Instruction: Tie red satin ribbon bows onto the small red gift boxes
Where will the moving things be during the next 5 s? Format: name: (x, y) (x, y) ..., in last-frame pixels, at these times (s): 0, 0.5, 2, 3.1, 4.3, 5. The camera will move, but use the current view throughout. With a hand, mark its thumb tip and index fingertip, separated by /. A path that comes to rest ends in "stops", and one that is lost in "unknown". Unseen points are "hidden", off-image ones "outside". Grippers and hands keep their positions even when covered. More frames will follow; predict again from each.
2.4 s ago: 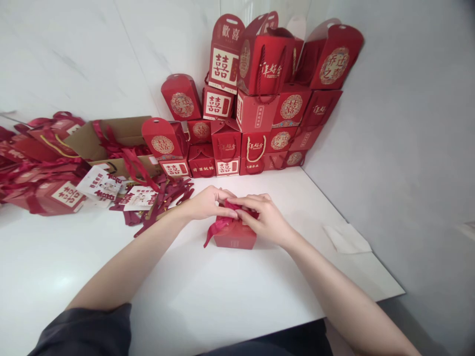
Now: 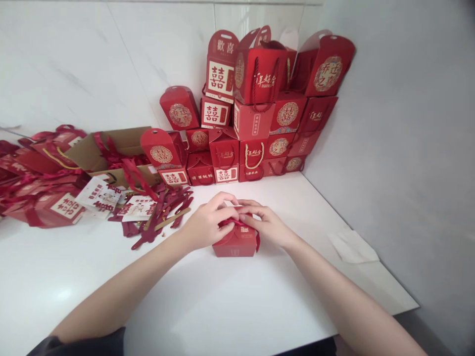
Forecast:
left hand: (232, 219)/(236, 221) (233, 222)/(235, 225) (232, 224)/(235, 230) (228, 224)/(228, 221) (220, 220)/(223, 216) (218, 223)/(225, 226)
right hand: (240, 216)/(232, 215) (250, 214)/(247, 215) (242, 219)/(235, 210) (242, 220)/(242, 223) (258, 219)/(258, 220) (252, 217)/(251, 221)

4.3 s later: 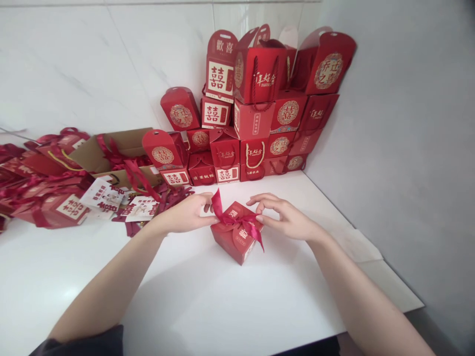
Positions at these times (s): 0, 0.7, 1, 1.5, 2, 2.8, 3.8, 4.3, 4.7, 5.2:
left hand: (222, 219)/(224, 216) (219, 223)/(227, 225) (221, 220)/(229, 218) (230, 214)/(220, 222) (232, 231)/(217, 223) (231, 234)/(220, 225) (230, 232)/(216, 225) (227, 232)/(216, 225) (225, 232)/(212, 221) (229, 218)/(214, 226)
right hand: (259, 218)/(259, 219) (253, 217)/(252, 220) (252, 217)/(253, 222) (252, 215)/(254, 214) (252, 220)/(260, 221) (288, 239)/(289, 240) (246, 214)/(252, 225) (250, 215)/(255, 226) (252, 215)/(257, 225) (247, 227)/(247, 218)

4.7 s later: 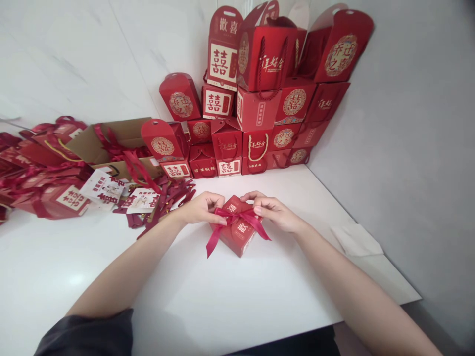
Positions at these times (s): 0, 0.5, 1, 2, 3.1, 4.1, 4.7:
small red gift box with gold lettering: (236, 226) (235, 228) (237, 230) (240, 230) (244, 236) stops
red satin ribbon: (235, 216) (235, 217) (235, 219) (242, 217) (247, 226) stops
left hand: (226, 225)/(213, 213) (230, 211)/(215, 219) (235, 212)/(211, 214) (230, 230)/(228, 208) (237, 233)/(228, 235) (227, 225)/(219, 216) (232, 239)/(224, 228)
right hand: (254, 209)/(259, 219) (248, 221)/(249, 212) (250, 212)/(261, 223) (263, 208)/(261, 206) (256, 212)/(267, 226) (259, 208)/(259, 221) (256, 218)/(263, 225)

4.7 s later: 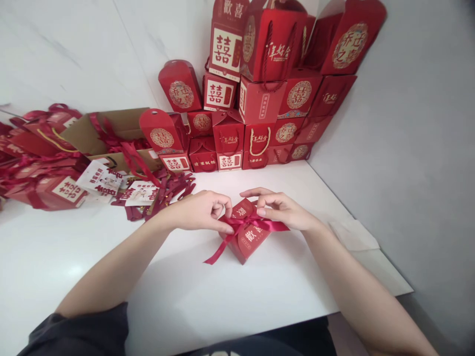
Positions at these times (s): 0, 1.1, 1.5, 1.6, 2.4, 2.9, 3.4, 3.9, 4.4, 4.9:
small red gift box with gold lettering: (244, 232) (243, 220) (242, 221) (242, 221) (242, 222) (238, 215) (236, 216) (236, 210) (235, 210) (234, 218)
red satin ribbon: (247, 221) (245, 209) (244, 210) (243, 210) (243, 212) (241, 205) (241, 207) (244, 210) (245, 208) (235, 205)
left hand: (233, 233)/(225, 222) (235, 210)/(222, 214) (236, 212)/(220, 215) (235, 212)/(220, 215) (232, 210)/(221, 214) (236, 201)/(209, 205) (239, 203)/(208, 206) (237, 204)/(207, 206) (236, 205)/(209, 209) (214, 198)/(209, 182)
right hand: (256, 212)/(263, 219) (254, 201)/(265, 211) (256, 199)/(267, 210) (257, 199)/(266, 209) (265, 215)/(272, 225) (257, 219)/(270, 230) (263, 238)/(267, 242) (219, 247)/(214, 238) (222, 258)/(215, 255) (261, 185)/(254, 191)

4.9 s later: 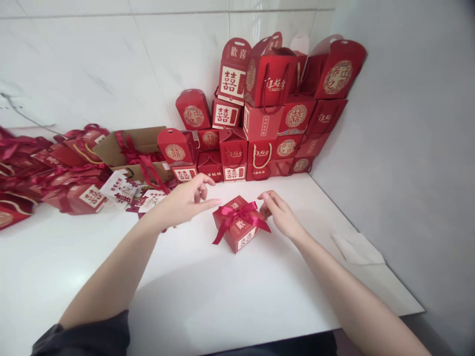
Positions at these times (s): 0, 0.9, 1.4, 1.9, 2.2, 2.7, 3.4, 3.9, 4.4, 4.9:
small red gift box with gold lettering: (237, 224) (185, 261) (129, 293) (34, 251) (11, 230) (44, 210) (47, 205) stops
red satin ribbon: (238, 213) (180, 254) (109, 295) (3, 247) outside (29, 203) (35, 197) stops
red gift box with round gold emblem: (177, 148) (177, 148) (177, 148) (177, 148) (177, 148) (177, 148) (177, 148) (182, 148) (238, 226) (241, 230)
left hand: (220, 205)/(216, 191) (195, 286)/(159, 234) (123, 318)/(125, 267) (47, 250)/outside (44, 228)/outside (75, 211)/(24, 220) (164, 163)/(145, 141) (168, 148)/(167, 146) (217, 226)/(223, 228) (212, 233)/(231, 233)
right hand: (263, 195)/(257, 200) (221, 261)/(210, 247) (223, 251)/(218, 248) (223, 255)/(218, 253) (223, 254)/(218, 253) (224, 253)/(219, 253) (233, 190)/(225, 183) (273, 176)/(263, 176) (245, 217)/(238, 220) (262, 209)/(248, 217)

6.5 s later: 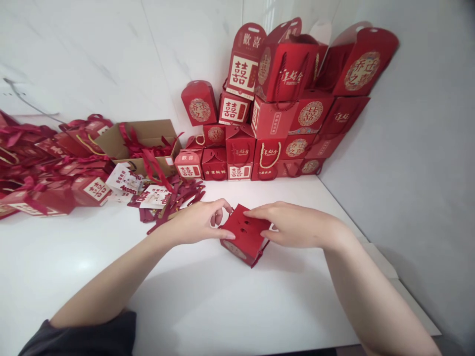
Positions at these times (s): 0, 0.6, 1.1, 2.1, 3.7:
long red satin ribbon: hidden hidden hidden (231, 209) (269, 237)
left hand: (236, 238)/(231, 216) (164, 166)/(159, 168) unknown
right hand: (267, 231)/(244, 222) (279, 213)/(267, 201) (275, 214)/(265, 204) (245, 201)/(232, 200) (451, 294)/(392, 265)

